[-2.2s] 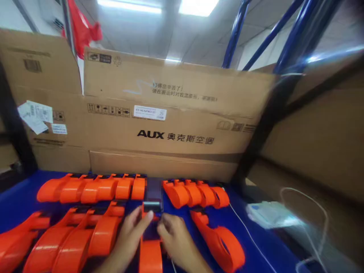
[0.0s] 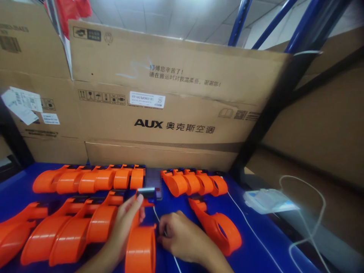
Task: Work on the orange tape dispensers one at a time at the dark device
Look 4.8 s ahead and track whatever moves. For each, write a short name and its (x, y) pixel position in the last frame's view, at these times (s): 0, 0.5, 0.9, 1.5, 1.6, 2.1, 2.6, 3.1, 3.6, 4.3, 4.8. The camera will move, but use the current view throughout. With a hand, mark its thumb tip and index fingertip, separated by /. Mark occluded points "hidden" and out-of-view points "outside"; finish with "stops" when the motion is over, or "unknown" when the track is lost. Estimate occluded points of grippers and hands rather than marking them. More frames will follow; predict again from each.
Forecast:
orange tape dispenser: (140, 240) (144, 242) (149, 244) (147, 247) (146, 244) (151, 244) (150, 245) (147, 247) (148, 247) (142, 244) (146, 249)
black blade cover: (146, 193) (149, 195) (151, 199) (149, 202) (148, 199) (147, 199) (146, 201) (149, 202) (149, 202) (147, 200) (151, 204)
left hand: (143, 194)/(143, 210) (148, 197)/(147, 206) (152, 203)/(151, 206) (150, 202)/(149, 210) (148, 200)/(149, 206) (152, 202)/(153, 202) (153, 204)/(153, 202) (150, 201)/(153, 205) (150, 201)/(154, 202) (147, 197)/(149, 201) (151, 203)/(153, 207)
right hand: (164, 235)/(163, 239) (159, 207)/(157, 193) (160, 211)/(157, 197) (158, 211)/(153, 203) (156, 210)/(153, 197) (161, 214)/(154, 194) (161, 217)/(154, 197) (159, 212)/(156, 204) (160, 211)/(155, 207) (166, 203)/(164, 201) (165, 206)/(161, 207)

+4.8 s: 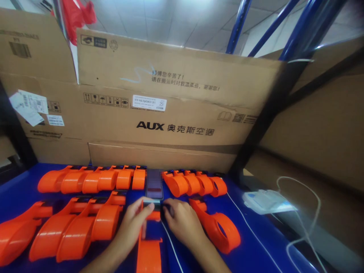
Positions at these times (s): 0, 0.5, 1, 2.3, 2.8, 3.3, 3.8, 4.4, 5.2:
orange tape dispenser: (148, 247) (145, 240) (145, 243) (148, 240) (145, 238) (138, 238) (144, 239) (152, 223) (139, 233)
orange tape dispenser: (107, 218) (107, 218) (107, 218) (107, 218) (107, 218) (107, 218) (107, 218) (107, 218) (113, 211)
black blade cover: (153, 204) (160, 196) hidden hidden hidden hidden hidden hidden hidden
small metal blade: hidden (142, 194) (147, 196) (155, 195) (158, 194) hidden hidden hidden hidden
left hand: (154, 203)/(155, 207) (145, 195)/(145, 197) (147, 198)/(147, 202) (154, 198)/(153, 202) (151, 195)/(152, 199) (141, 193)/(141, 200) (147, 196)/(147, 196) (136, 190)/(145, 192) (101, 233)/(128, 206)
right hand: (167, 207)/(163, 207) (165, 200)/(163, 194) (155, 208)/(153, 206) (162, 195)/(161, 198) (168, 192)/(168, 196) (154, 218)/(150, 222) (161, 202)/(159, 207) (154, 246)/(150, 207) (139, 246)/(139, 216)

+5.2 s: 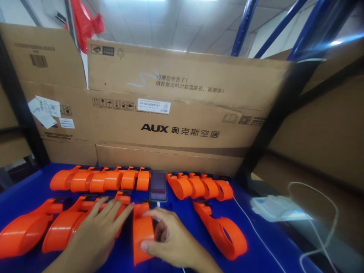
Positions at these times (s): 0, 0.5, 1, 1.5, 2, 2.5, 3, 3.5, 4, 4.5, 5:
orange tape dispenser: (142, 233) (120, 236) (110, 237) (106, 239) (105, 235) (106, 232) stops
orange tape dispenser: (117, 211) (115, 205) (161, 226) (164, 231) (162, 237) (162, 226) (159, 237) (160, 236) (162, 237) (157, 237) (151, 236)
black blade cover: (125, 193) (122, 177) (167, 195) (172, 195) (169, 196) (162, 185) (162, 192) (161, 190) (161, 191) (158, 187) (154, 183)
left hand: (106, 232)/(132, 207) (100, 226)/(126, 200) (157, 242)/(178, 232) (130, 203)/(134, 194) (136, 201)/(139, 193) (160, 189)/(160, 189) (160, 194)/(160, 193) stops
right hand: (142, 246)/(142, 217) (132, 250)/(131, 212) (165, 196)/(164, 188) (170, 192)/(168, 189) (167, 196)/(165, 191) (171, 197)/(174, 184) (167, 207)/(169, 214) (170, 205)/(168, 218) (170, 204)/(167, 215) (157, 213)/(157, 208) (152, 232)/(155, 242)

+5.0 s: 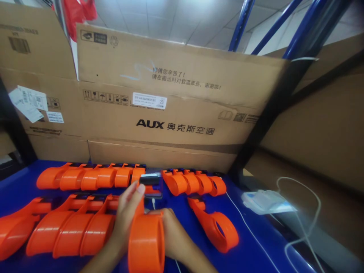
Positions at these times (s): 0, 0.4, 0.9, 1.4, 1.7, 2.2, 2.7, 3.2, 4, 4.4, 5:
orange tape dispenser: (146, 234) (151, 236) (158, 238) (158, 240) (155, 234) (158, 238) (158, 239) (159, 239) (157, 244) (147, 245) (151, 242)
black blade cover: (150, 179) (158, 187) (157, 193) (156, 194) (152, 189) (153, 193) (152, 194) stops
left hand: (142, 186)/(141, 185) (154, 189)/(155, 193) (160, 194)/(161, 195) (158, 195)/(160, 195) (154, 190)/(154, 186) (159, 195)/(158, 192) (159, 196)/(158, 193) (160, 197)/(159, 192) (159, 197)/(159, 202) (155, 196)/(159, 198) (155, 195)/(157, 195)
right hand: (147, 228)/(149, 238) (170, 195)/(166, 187) (167, 203)/(163, 187) (165, 204)/(160, 186) (164, 205)/(159, 184) (167, 208)/(160, 187) (167, 208)/(160, 187) (168, 208)/(160, 191) (166, 208)/(162, 198) (179, 200)/(171, 197) (171, 200)/(168, 198)

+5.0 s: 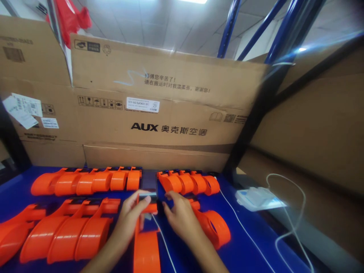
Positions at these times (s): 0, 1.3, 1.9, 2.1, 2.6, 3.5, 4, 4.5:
orange tape dispenser: (146, 243) (145, 238) (149, 242) (151, 246) (150, 243) (140, 235) (135, 231) (146, 217)
black blade cover: (148, 198) (166, 214) hidden hidden hidden hidden hidden hidden
small metal blade: hidden (142, 190) (147, 194) (152, 198) (157, 196) (161, 192) (146, 211) hidden
left hand: (150, 196)/(152, 197) (144, 191)/(146, 193) (149, 194)/(151, 197) (156, 199)/(156, 200) (159, 202)/(160, 198) unknown
right hand: (166, 201)/(163, 199) (166, 216)/(163, 210) (165, 206)/(160, 203) (159, 199)/(156, 199) (162, 195)/(160, 198) (166, 192)/(164, 193) (154, 205)/(150, 208) (146, 251)/(144, 199)

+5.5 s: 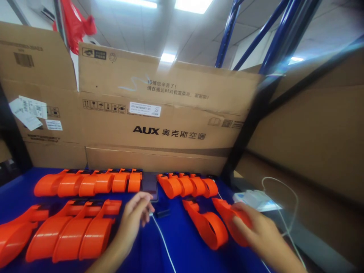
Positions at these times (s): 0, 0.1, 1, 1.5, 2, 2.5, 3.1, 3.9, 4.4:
orange tape dispenser: (209, 226) (209, 226) (197, 219) (155, 221) (146, 230) (148, 232) (149, 232) (143, 235) (143, 235)
left hand: (148, 195)/(152, 197) (149, 195)/(152, 197) (152, 197)/(156, 200) (143, 189)/(145, 184) (146, 190)/(145, 186) (150, 193)/(151, 189) (150, 193)/(151, 187) (145, 192)/(147, 194) (147, 192)/(147, 197)
right hand: (233, 212)/(230, 208) (227, 215)/(224, 210) (198, 216)/(196, 206) (161, 186)/(156, 191) (154, 200)/(157, 205) (158, 207)/(160, 210) (159, 204)/(165, 210) (183, 218)/(176, 213) (181, 231)/(181, 231)

